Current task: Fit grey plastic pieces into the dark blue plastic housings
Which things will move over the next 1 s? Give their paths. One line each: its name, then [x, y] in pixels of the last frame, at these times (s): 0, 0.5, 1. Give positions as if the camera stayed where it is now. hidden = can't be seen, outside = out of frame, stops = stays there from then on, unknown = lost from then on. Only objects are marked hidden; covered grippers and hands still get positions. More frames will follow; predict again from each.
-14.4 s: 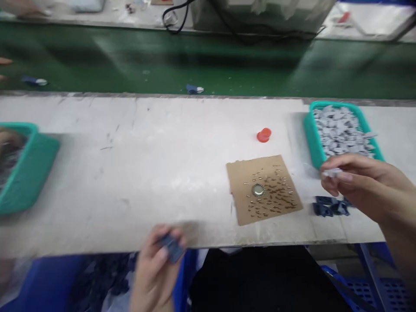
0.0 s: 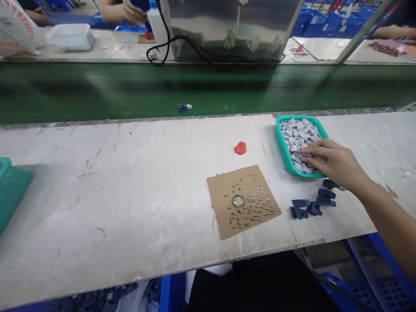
dark blue plastic housing: hidden [161, 254] [206, 227]

